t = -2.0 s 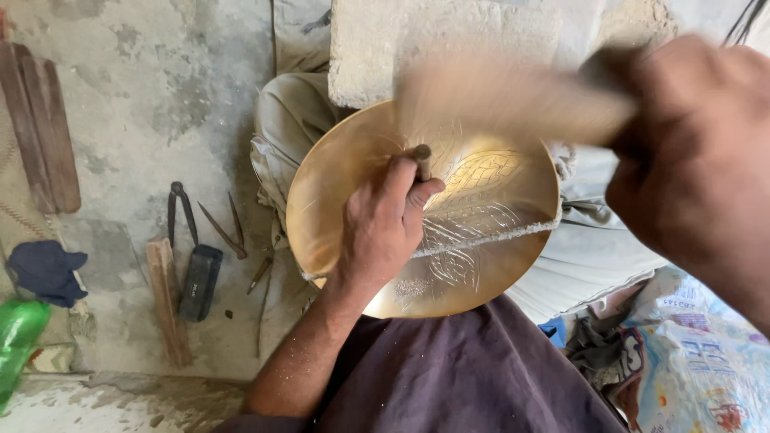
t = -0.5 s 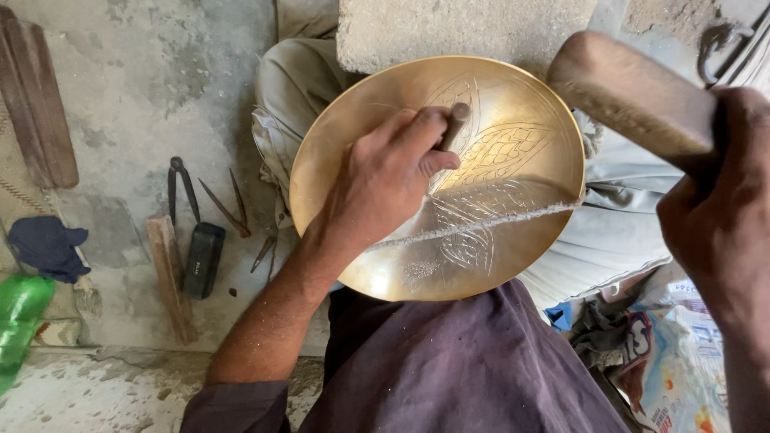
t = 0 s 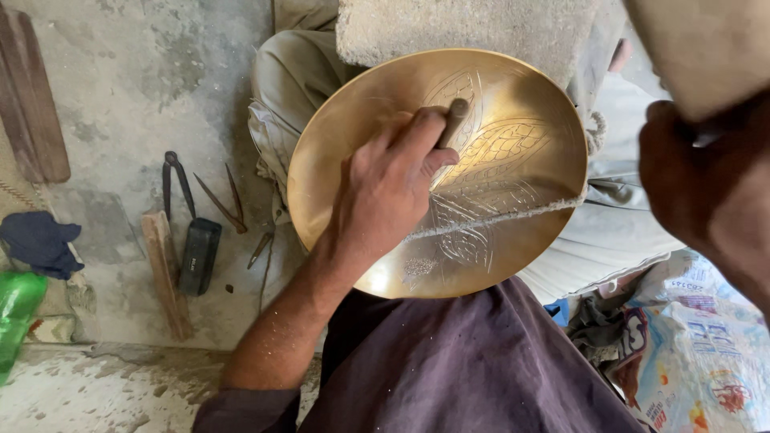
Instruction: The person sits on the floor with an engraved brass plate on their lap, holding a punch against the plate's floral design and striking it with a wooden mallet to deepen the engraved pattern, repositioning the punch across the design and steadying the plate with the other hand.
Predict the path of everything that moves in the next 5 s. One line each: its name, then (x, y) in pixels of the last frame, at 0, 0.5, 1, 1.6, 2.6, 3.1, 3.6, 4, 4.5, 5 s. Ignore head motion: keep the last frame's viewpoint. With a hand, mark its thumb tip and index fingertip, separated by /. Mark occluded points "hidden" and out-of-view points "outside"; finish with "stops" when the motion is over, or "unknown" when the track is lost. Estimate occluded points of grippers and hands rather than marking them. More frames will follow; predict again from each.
wooden bat-shaped mallet: (712, 66) (538, 67) outside (655, 341) (691, 298) (737, 148) (762, 128) (637, 209) (639, 193) (636, 136)
engraving punch: (450, 125) (418, 131) (293, 191) (202, 409) (426, 138) (498, 76) (520, 78) (569, 140) (561, 90) (546, 78)
left hand: (458, 150)/(446, 123) (441, 155)/(416, 139) (326, 200)/(314, 197) (235, 418)/(209, 385) (462, 171)/(442, 122) (521, 104)/(494, 53) (525, 100)/(549, 53) (529, 123)/(582, 124) (509, 107)/(572, 69) (501, 86)/(546, 68)
right hand: (688, 107)/(657, 58) (677, 101)/(633, 36) (661, 237)/(712, 211) (623, 330)/(634, 323) (650, 298)/(675, 283) (750, 176)/outside outside (643, 243)/(707, 206) (647, 238)/(698, 196) (679, 178)/(721, 133)

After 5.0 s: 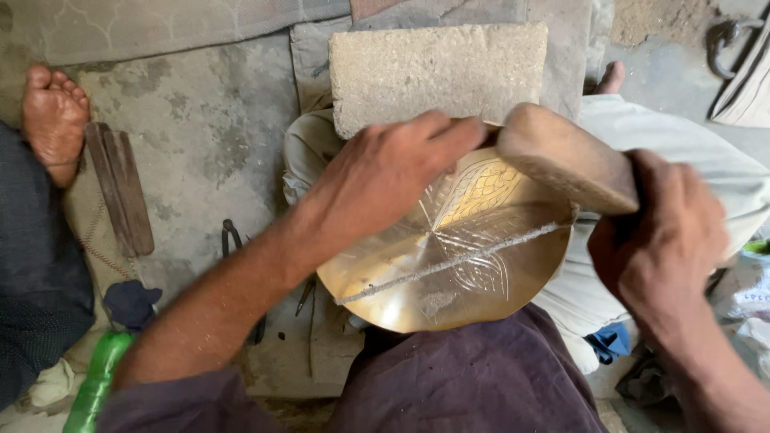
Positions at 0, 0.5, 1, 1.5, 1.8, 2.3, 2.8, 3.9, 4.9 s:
wooden bat-shaped mallet: (584, 168) (599, 125) (577, 113) (529, 76) (621, 61) (554, 78) (660, 125) (549, 84) (577, 211)
engraving punch: (484, 138) (457, 136) (450, 138) (385, 146) (384, 138) (401, 130) (466, 133) (385, 147) (497, 182)
left hand: (450, 148)/(480, 131) (433, 153)/(445, 128) (423, 153)/(444, 129) (401, 154)/(382, 130) (400, 158)/(377, 135) (418, 155)/(392, 127) (433, 154)/(447, 132) (405, 163)/(382, 148) (448, 174)/(472, 170)
right hand: (634, 200)/(650, 159) (659, 163)/(651, 111) (627, 159)/(614, 126) (630, 99)/(607, 62) (630, 98)/(603, 65) (628, 104)/(606, 77) (604, 168)/(619, 131) (628, 123)/(612, 86) (589, 222)/(613, 200)

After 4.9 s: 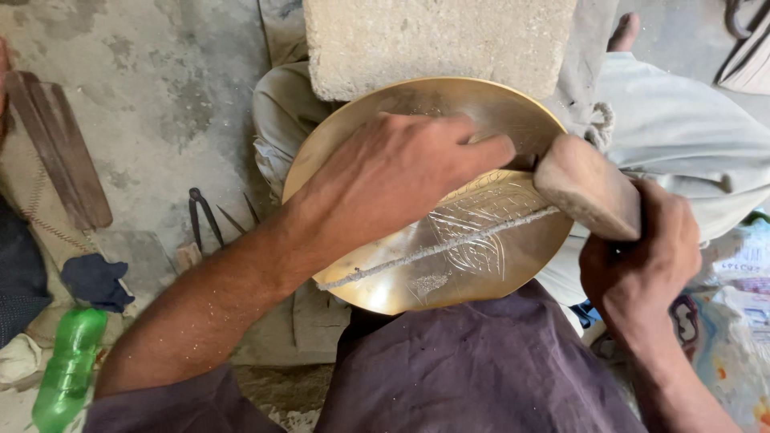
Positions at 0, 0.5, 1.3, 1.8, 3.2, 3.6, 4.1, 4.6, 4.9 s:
wooden bat-shaped mallet: (598, 196) (650, 179) (681, 128) (527, 84) (709, 46) (689, 157) (582, 116) (478, 64) (553, 8)
engraving punch: (513, 162) (483, 144) (451, 122) (363, 142) (399, 124) (500, 151) (444, 133) (376, 143) (378, 133)
left hand: (454, 151)/(484, 147) (450, 167)/(473, 124) (417, 141)/(437, 117) (382, 146)/(359, 114) (421, 146)/(398, 114) (440, 138)/(473, 132) (423, 147)/(432, 124) (398, 152)/(373, 130) (402, 154)/(378, 134)
right hand: (611, 209)/(644, 185) (652, 236)/(685, 199) (645, 185)/(660, 130) (680, 120)/(636, 49) (668, 111)/(663, 62) (642, 181)/(681, 151) (643, 153)/(661, 101) (631, 98)/(569, 4) (675, 105)/(619, 32)

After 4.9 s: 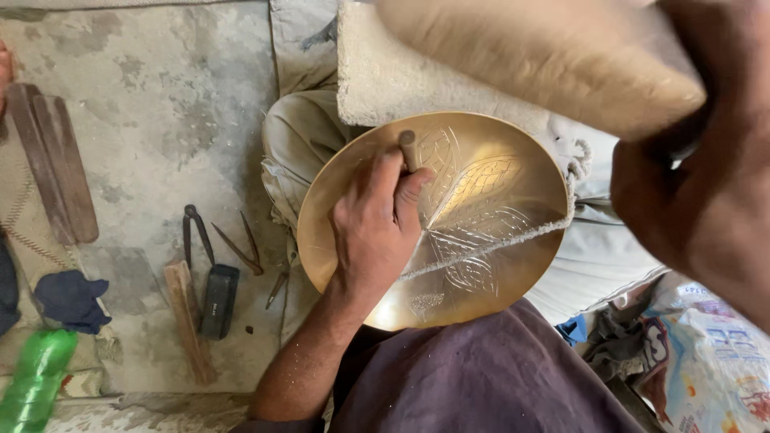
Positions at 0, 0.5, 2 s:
wooden bat-shaped mallet: (565, 60) (694, 243) (689, 352)
engraving punch: (410, 154) (249, 231) (296, 432)
left hand: (431, 172)/(410, 154) (281, 231)/(259, 221) outside/(301, 407)
right hand: (662, 140)/(619, 81) (643, 243)/(684, 231) (646, 337)/(674, 321)

